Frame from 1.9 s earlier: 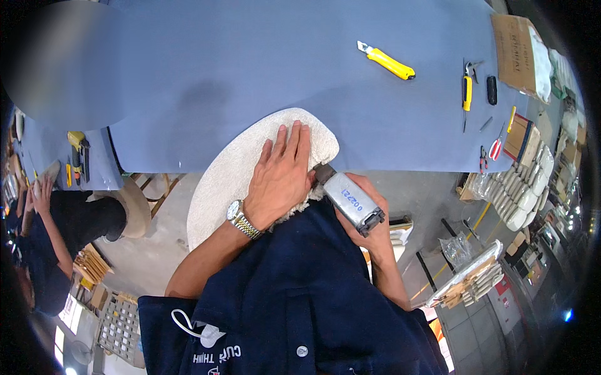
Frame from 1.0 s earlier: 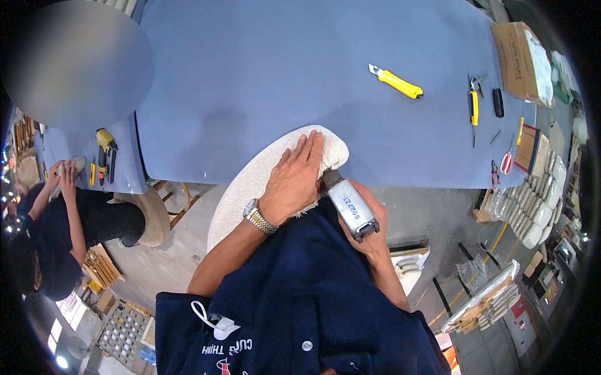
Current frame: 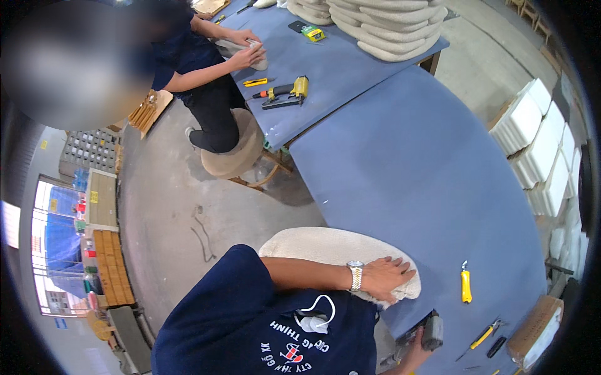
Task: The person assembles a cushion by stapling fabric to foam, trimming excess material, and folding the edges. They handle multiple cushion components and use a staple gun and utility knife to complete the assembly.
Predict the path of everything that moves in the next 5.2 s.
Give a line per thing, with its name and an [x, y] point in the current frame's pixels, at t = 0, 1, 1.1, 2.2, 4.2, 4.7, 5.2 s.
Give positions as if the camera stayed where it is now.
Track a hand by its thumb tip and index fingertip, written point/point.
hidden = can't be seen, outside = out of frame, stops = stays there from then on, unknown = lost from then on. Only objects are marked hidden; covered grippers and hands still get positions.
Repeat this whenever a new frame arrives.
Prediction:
cream cushion with frayed fabric edge: [340, 255] [415, 223] [427, 218] [447, 202] stops
cream cushion with open trimmed cover: [246, 53] [246, 53] [246, 53] [242, 41] [344, 181] [292, 183] [292, 177]
silver pneumatic staple gun: [429, 333] hidden hidden [443, 326] stops
yellow and black screwdriver: [482, 338] [482, 338] [482, 338] [482, 338] hidden [283, 191] [293, 177]
left hand: [390, 302]/[413, 269] [362, 171]/[360, 157] [376, 160]/[375, 146] [264, 53]/[269, 51] [311, 142]/[320, 136] [303, 171]/[303, 154] [314, 180]/[314, 156]
right hand: [417, 332]/[427, 331] [473, 280]/[474, 267] [482, 281]/[483, 269] [361, 203]/[363, 204] [513, 307]/[526, 315] [310, 193]/[314, 179] [314, 176]/[321, 174]

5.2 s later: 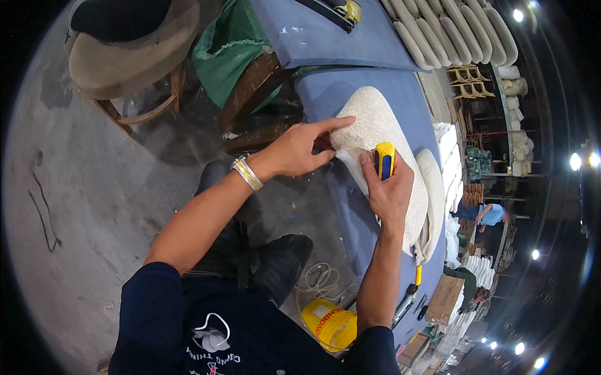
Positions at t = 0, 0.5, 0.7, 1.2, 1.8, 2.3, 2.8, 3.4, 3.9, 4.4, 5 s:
cream cushion with open trimmed cover: [385, 159] [379, 163] [381, 164] [446, 235] [433, 227] [435, 207] [428, 218] [384, 222] [377, 209] [386, 235] [385, 226]
yellow and black screwdriver: [384, 161] [343, 182] [350, 188] [427, 263] [407, 268] [398, 256] [393, 266] [373, 168] [433, 183] [423, 149] [415, 142]
left hand: [333, 157]/[349, 120] [326, 158]/[346, 122] [317, 155]/[349, 125] [407, 234]/[424, 210] [373, 221]/[397, 210] [358, 205]/[388, 198] [349, 216]/[376, 196] [326, 171]/[361, 135] [346, 152]/[349, 143] [349, 142]/[347, 127] [346, 139]/[349, 127]
right hand: [363, 156]/[371, 156] [331, 175]/[334, 165] [334, 181]/[341, 169] [426, 248]/[435, 249] [387, 242]/[398, 249] [384, 222]/[394, 235] [376, 241]/[387, 249] [357, 147]/[356, 150] [455, 184]/[442, 189] [438, 136]/[424, 144] [443, 127]/[434, 135]

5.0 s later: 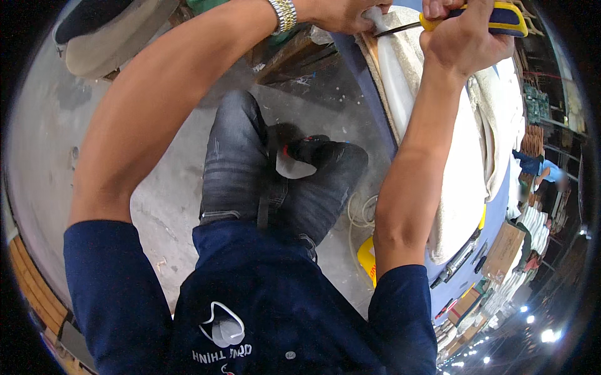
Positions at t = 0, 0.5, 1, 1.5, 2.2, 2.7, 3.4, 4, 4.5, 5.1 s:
cream cushion with open trimmed cover: [441, 141] [443, 135] [456, 134] [448, 130] [447, 126] [454, 130] [450, 129] [448, 129] [448, 128] [455, 131]
yellow and black screwdriver: [460, 19] outside outside outside outside outside outside outside outside outside
left hand: [367, 23]/[369, 12] [379, 14]/[387, 3] [383, 16]/[386, 6] [379, 15]/[383, 6] [378, 13]/[387, 5] [384, 16]/[386, 10] [381, 14]/[386, 6] [380, 16]/[386, 7] stops

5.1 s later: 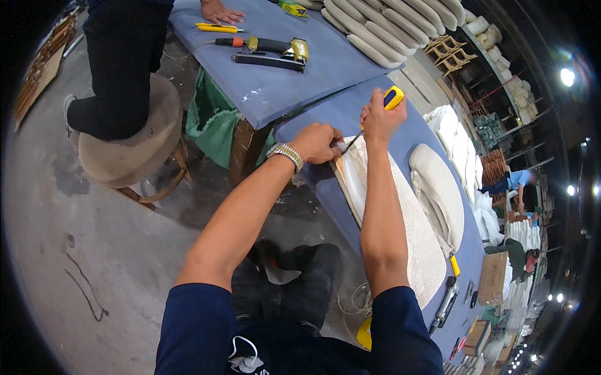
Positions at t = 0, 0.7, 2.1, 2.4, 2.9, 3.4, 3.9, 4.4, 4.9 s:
cream cushion with open trimmed cover: [402, 220] [396, 220] [400, 224] [391, 224] [366, 209] [391, 227] [371, 229] [355, 226] [372, 223]
yellow and black screwdriver: [378, 110] [379, 115] [381, 120] [477, 230] [425, 278] [426, 281] [445, 308] [453, 292] [461, 274]
left hand: [338, 155]/[337, 143] [337, 154]/[337, 142] [335, 154]/[337, 142] [325, 161]/[334, 143] [357, 280]/[394, 276] [415, 272]/[432, 264] [424, 269]/[430, 265] [425, 265]/[428, 260] [413, 270]/[431, 260]
right hand: [376, 88]/[383, 95] [371, 91]/[380, 101] [385, 99]/[389, 107] [479, 212]/[477, 214] [422, 276]/[434, 270] [425, 278]/[434, 273] [481, 290]/[474, 293] [483, 275]/[475, 279] [485, 256]/[478, 256]

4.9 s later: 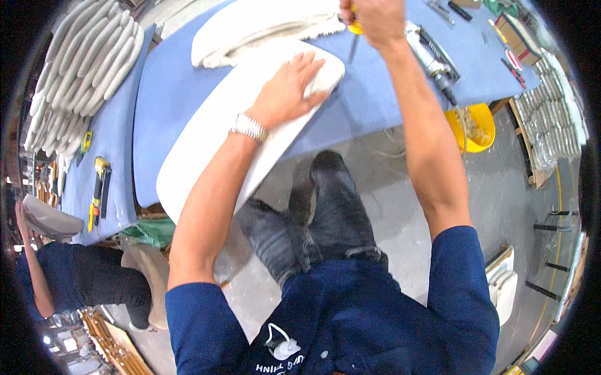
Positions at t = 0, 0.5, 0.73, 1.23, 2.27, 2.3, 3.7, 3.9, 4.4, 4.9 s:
cream cushion with frayed fabric edge: [263, 26] [263, 26] [263, 26] [263, 26] [263, 26] [263, 26] [263, 26] [263, 26] [263, 26] outside
cream cushion with open trimmed cover: [239, 131] [256, 144] [259, 160] [258, 151] [405, 205] [407, 212] [494, 359] hidden hidden hidden
yellow and black screwdriver: [356, 23] [415, 11] [415, 22] stops
left hand: [323, 95]/[323, 61] [333, 129]/[342, 119] [324, 177]/[323, 163] [192, 205]/[200, 206] [395, 42]/[402, 42] [425, 59]/[427, 56] [405, 162]/[400, 162] [399, 168]/[391, 163] [307, 185]/[307, 190] [211, 77]/[216, 83]
right hand: outside [408, 11]/[412, 4] [349, 38]/[352, 34] [308, 88]/[322, 101] [404, 332]/[405, 304] [399, 335]/[396, 309] [441, 205]/[438, 198] [456, 247]/[451, 246] [478, 179]/[477, 184] [380, 29]/[381, 31]

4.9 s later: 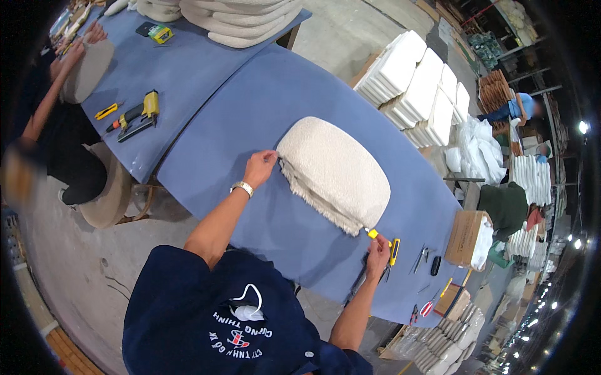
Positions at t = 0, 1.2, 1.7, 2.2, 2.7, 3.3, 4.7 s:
cream cushion with frayed fabric edge: [333, 174] [299, 254] [297, 248] [308, 241] [318, 242] [307, 243] [311, 242]
silver pneumatic staple gun: [360, 281] [360, 281] [360, 281] [360, 281] [370, 273] [356, 284] [346, 280]
left hand: [275, 154]/[274, 154] [223, 253]/[210, 259] [342, 221]/[343, 208] [334, 246]/[343, 221] [330, 249]/[341, 222] [330, 252]/[341, 224] [323, 255]/[342, 226]
right hand: [373, 240]/[375, 237] [372, 235]/[374, 230] [342, 242]/[326, 256] [335, 242]/[318, 245] [357, 275]/[372, 276] [342, 283]/[361, 269] [336, 281]/[350, 265]

